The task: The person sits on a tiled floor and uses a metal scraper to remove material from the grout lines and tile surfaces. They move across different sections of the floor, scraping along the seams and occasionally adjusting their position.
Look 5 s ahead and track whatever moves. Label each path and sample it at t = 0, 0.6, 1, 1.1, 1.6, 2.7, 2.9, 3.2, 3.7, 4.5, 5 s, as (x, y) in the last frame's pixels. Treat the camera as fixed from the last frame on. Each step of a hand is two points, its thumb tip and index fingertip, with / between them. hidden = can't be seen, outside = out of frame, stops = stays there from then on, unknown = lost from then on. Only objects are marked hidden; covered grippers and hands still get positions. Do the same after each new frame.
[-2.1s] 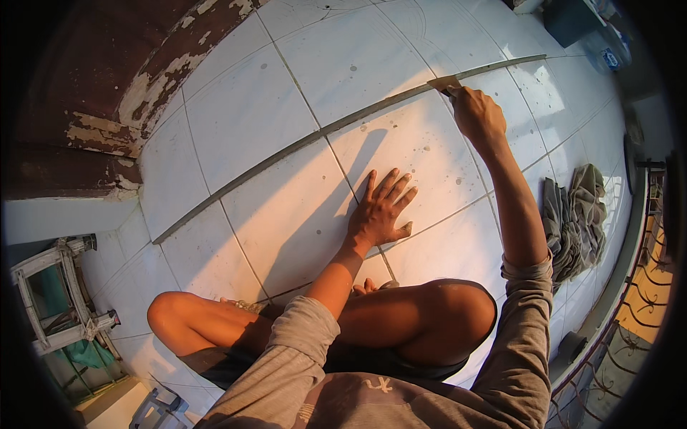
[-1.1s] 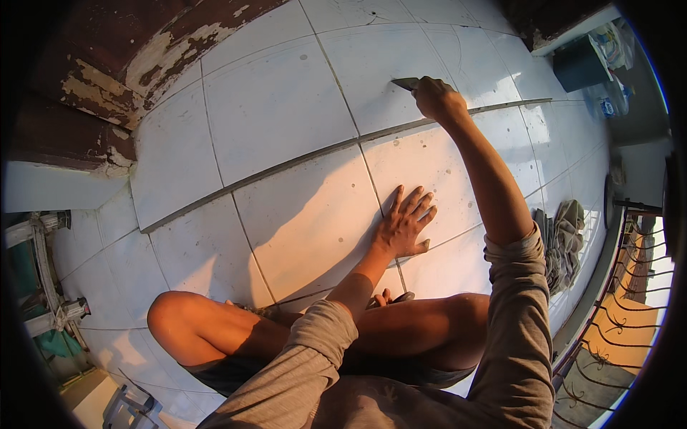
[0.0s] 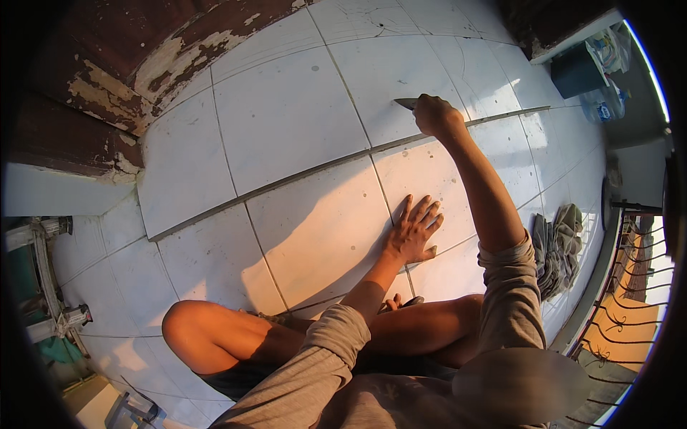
metal scraper: (413, 105) (419, 124) (426, 131) (431, 125) (431, 123) (477, 183) (483, 180) (482, 180) (477, 188) (473, 194) (497, 208)
left hand: (436, 252)/(443, 219) (431, 249)/(439, 216) (431, 252)/(439, 218) (430, 249)/(440, 214) (431, 249)/(440, 215) (333, 222)/(323, 188) (333, 222)/(324, 187) stops
right hand: (422, 112)/(424, 114) (429, 129)/(432, 134) (441, 139)/(438, 141) (440, 135)/(439, 136) (439, 139)/(437, 141) (469, 192)/(489, 187) (474, 187)/(494, 184) (466, 192)/(488, 188) (467, 199)/(487, 193) (461, 204)/(484, 198) (487, 215)/(507, 212)

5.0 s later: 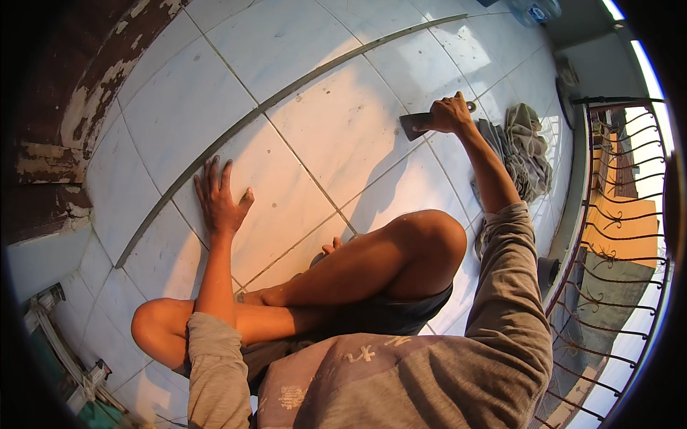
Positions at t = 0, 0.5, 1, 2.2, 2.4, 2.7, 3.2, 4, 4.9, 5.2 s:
metal scraper: (424, 122) (430, 123) (378, 129) (278, 135) (273, 142) (284, 150) (290, 160) (311, 153) (293, 171) (271, 153)
left hand: (246, 191)/(228, 162) (244, 190)/(227, 160) (241, 194)/(224, 163) (221, 160)/(211, 149) (217, 178)/(204, 178) (189, 213)/(185, 201) (205, 198)/(193, 175) (210, 176)/(198, 174) (205, 204)/(204, 191) (222, 211)/(202, 209)
right hand: (415, 133)/(437, 123) (419, 135)/(443, 132) (380, 137)/(407, 128) (301, 157)/(295, 144) (289, 167)/(284, 154) (294, 170)/(292, 166) (305, 177)/(310, 165) (312, 167)/(323, 158) (294, 179)/(303, 165) (281, 168)/(293, 154)

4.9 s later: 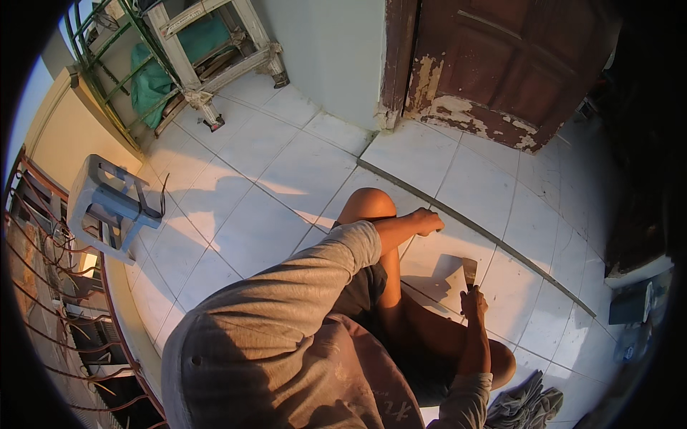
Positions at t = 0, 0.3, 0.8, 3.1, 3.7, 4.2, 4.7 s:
metal scraper: (470, 281) (478, 262) (477, 253) hidden hidden hidden (546, 413)
left hand: (430, 231)/(437, 227) (435, 245)/(429, 230) (417, 244)/(419, 235) outside unknown
right hand: (467, 284)/(475, 286) (473, 273)/(482, 276) (473, 267)/(474, 270) unknown

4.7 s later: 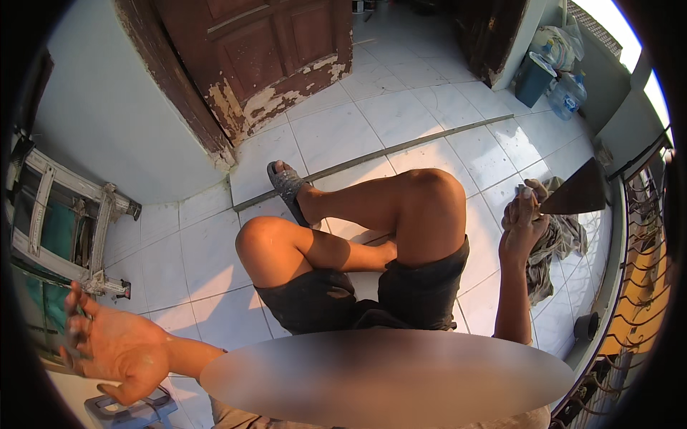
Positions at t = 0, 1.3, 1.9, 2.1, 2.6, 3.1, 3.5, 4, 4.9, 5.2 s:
metal scraper: (560, 199) (490, 278) (448, 84) (391, 131) (375, 122) (373, 123) (375, 118) (370, 113) (354, 123) (353, 116)
left hand: (113, 328)/(93, 267) (352, 99)/(348, 94) (349, 153)/(342, 137) (362, 169)/(353, 147) (366, 182)/(357, 157) (367, 176)/(356, 153) (370, 174)/(360, 154) (371, 172)/(361, 154) unknown
right hand: (531, 204)/(532, 194) (487, 284)/(496, 282) (452, 97)/(451, 85) (399, 136)/(393, 130) (380, 127)/(384, 131) (376, 126)/(379, 129) (376, 122)/(380, 125) (374, 119)/(377, 122) (356, 127)/(359, 129) (358, 121)/(360, 123)

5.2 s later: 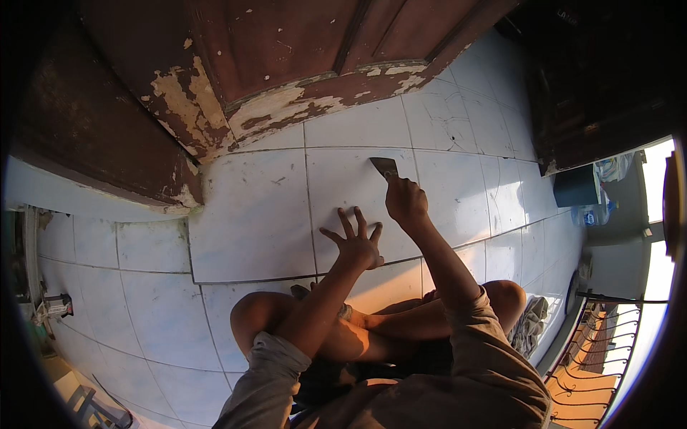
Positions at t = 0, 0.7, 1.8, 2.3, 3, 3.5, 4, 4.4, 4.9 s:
metal scraper: (390, 173) (366, 212) (332, 169) (387, 151) (396, 138) (369, 144) (416, 183) (440, 167) (441, 169)
left hand: (381, 263)/(375, 225) (322, 221)/(299, 200) (368, 263)/(346, 252) (370, 258)/(354, 235) unknown
right hand: (394, 187)/(394, 189) (376, 232)/(368, 217) (344, 188)/(336, 180) (395, 158)/(396, 160) (399, 149)/(401, 151) (374, 157)/(376, 156) (424, 196)/(421, 191) (442, 184)/(442, 181) (445, 180)/(443, 177)

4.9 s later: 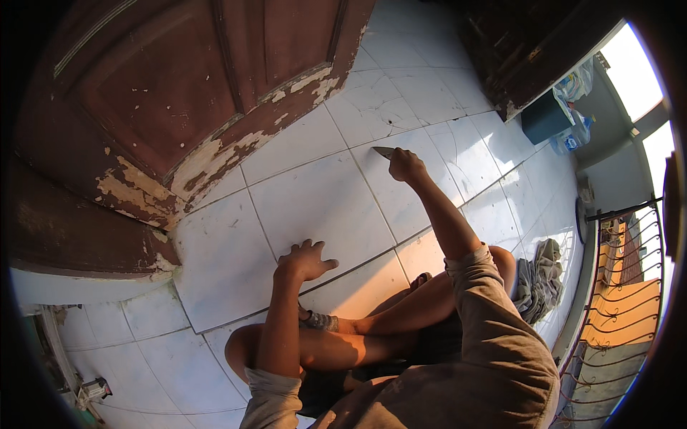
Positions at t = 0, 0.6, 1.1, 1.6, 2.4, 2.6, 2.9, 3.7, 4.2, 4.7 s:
metal scraper: (390, 154) (387, 126) (390, 124) (379, 159) (382, 191) (384, 196) (400, 182) (407, 184) (400, 219) (365, 262)
left hand: (337, 264)/(318, 242) (337, 267)/(318, 245) (341, 270)/(321, 248) (335, 265)/(320, 245) (339, 266)/(322, 243) (339, 266)/(320, 244) (336, 263)/(320, 244) (338, 263)/(323, 242) (333, 267)/(315, 243) (316, 246)/(301, 235)
right hand: (396, 164)/(395, 161) (391, 134)/(393, 131) (394, 134)/(396, 133) (386, 170)/(388, 174) (388, 204)/(388, 202) (387, 207)/(389, 205) (406, 194)/(407, 193) (407, 191)/(410, 189) (402, 226)/(403, 226) (359, 288)/(373, 263)

